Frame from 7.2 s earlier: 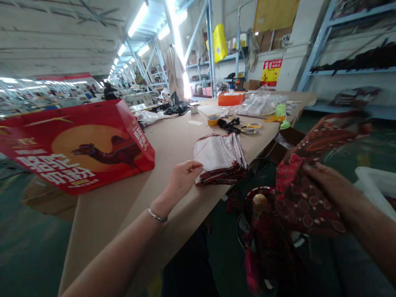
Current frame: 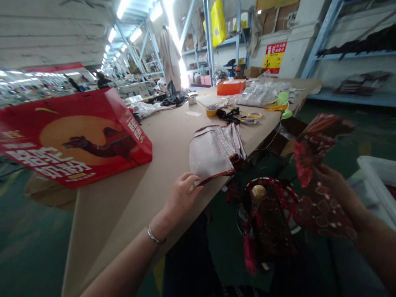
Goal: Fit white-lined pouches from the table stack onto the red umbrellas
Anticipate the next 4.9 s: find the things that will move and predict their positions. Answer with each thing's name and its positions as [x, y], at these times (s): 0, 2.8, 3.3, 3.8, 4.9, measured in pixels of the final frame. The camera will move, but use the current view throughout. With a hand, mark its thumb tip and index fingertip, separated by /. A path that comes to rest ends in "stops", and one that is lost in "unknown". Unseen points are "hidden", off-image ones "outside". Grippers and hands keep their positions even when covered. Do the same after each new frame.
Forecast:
white-lined red patterned pouch: [212, 152] [248, 181] [264, 203] hidden [262, 219]
left hand: [201, 184]/[202, 181] [236, 182]/[238, 180] [240, 181]/[244, 182] [206, 167]/[207, 164] [193, 160]/[196, 162]

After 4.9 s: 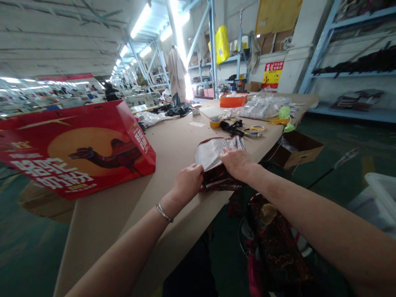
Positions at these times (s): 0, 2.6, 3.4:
white-lined red patterned pouch: [217, 157] [257, 220] hidden
left hand: [200, 174]/[203, 176] [234, 209]/[235, 210] [208, 182]/[210, 179]

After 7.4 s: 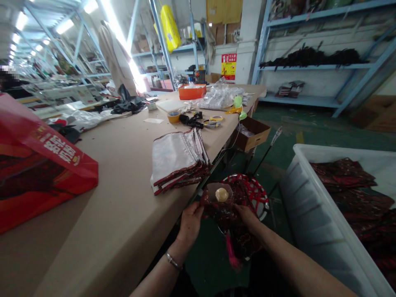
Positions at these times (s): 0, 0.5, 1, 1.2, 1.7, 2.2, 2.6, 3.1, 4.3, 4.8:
white-lined red patterned pouch: [222, 206] [229, 211] [236, 216] [225, 224] [225, 224] [225, 224] [225, 224] [225, 224] hidden hidden
white-lined red patterned pouch: [176, 155] [176, 155] [176, 155] [176, 155] [172, 149] [172, 152] [170, 151] [168, 149] [245, 227] [222, 205]
left hand: [204, 204]/[207, 203] [161, 165]/[167, 158] [163, 181]/[165, 178] [170, 175]/[171, 173] [166, 168]/[169, 168] [170, 178]/[169, 178] [165, 173]/[167, 175] [160, 163]/[159, 169] [218, 200]/[216, 204] [217, 203]/[217, 206]

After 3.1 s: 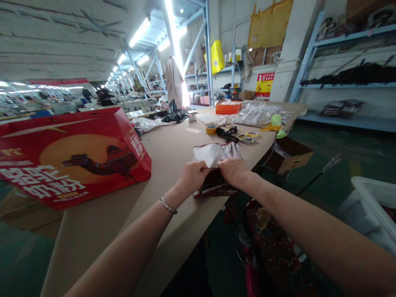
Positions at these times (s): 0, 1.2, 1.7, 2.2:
white-lined red patterned pouch: [213, 158] [304, 259] [256, 227] [262, 229]
left hand: [208, 169]/[206, 175] [268, 219]/[263, 222] [249, 223]/[250, 226] [254, 213]/[256, 214]
right hand: [222, 167]/[221, 170] [318, 223]/[295, 236] unknown

